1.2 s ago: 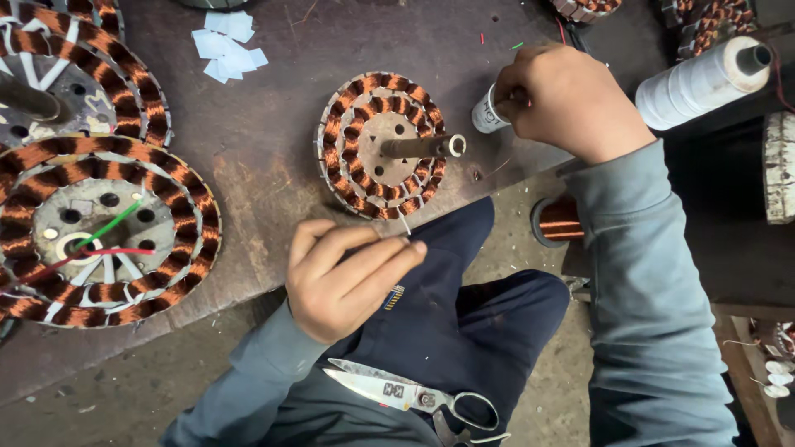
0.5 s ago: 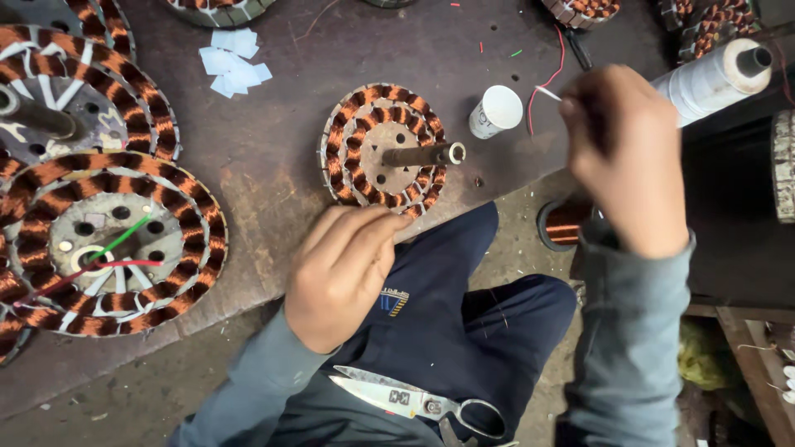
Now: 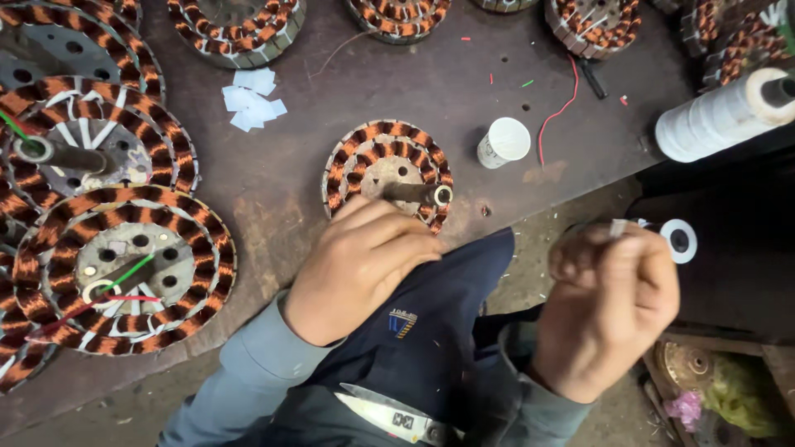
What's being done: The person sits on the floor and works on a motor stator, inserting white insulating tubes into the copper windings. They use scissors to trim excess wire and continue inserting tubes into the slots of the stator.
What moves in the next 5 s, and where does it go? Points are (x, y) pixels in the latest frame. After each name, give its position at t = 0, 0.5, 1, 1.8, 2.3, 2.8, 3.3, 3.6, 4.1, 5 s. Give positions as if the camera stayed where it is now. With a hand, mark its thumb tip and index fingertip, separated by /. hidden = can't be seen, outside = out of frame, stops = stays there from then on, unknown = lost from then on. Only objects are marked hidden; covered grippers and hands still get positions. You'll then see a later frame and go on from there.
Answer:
white insulating tube: (617, 228) (507, 247) (552, 316) (530, 383) (539, 371) (529, 358) (554, 346) (563, 350) (541, 344) (536, 363)
left hand: (427, 258)/(437, 242) (443, 287)/(450, 268) (448, 302)/(449, 284) stops
right hand: (630, 238)/(610, 251) (510, 261)/(519, 246) (539, 328)/(549, 316) (508, 376)/(536, 367) (516, 361)/(543, 353) (502, 345)/(529, 341) (528, 338)/(552, 336) (540, 344)/(559, 338) (520, 341)/(538, 334) (513, 354)/(539, 346)

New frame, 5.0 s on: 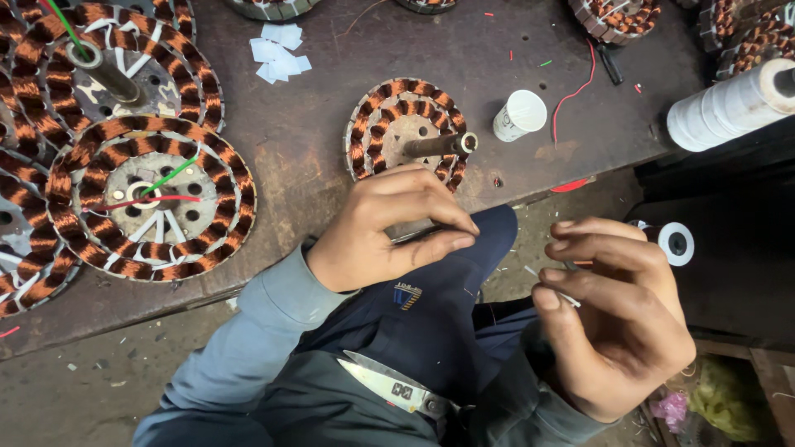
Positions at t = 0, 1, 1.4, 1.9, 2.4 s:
white insulating tube: (554, 288) (533, 233) (503, 231) (503, 235) (493, 235)
left hand: (464, 246)/(468, 226) (460, 251)/(457, 237) stops
right hand: (531, 282)/(558, 272) (525, 237)/(542, 240) (510, 231)/(511, 231) (510, 234)/(513, 233) (494, 238)/(504, 240)

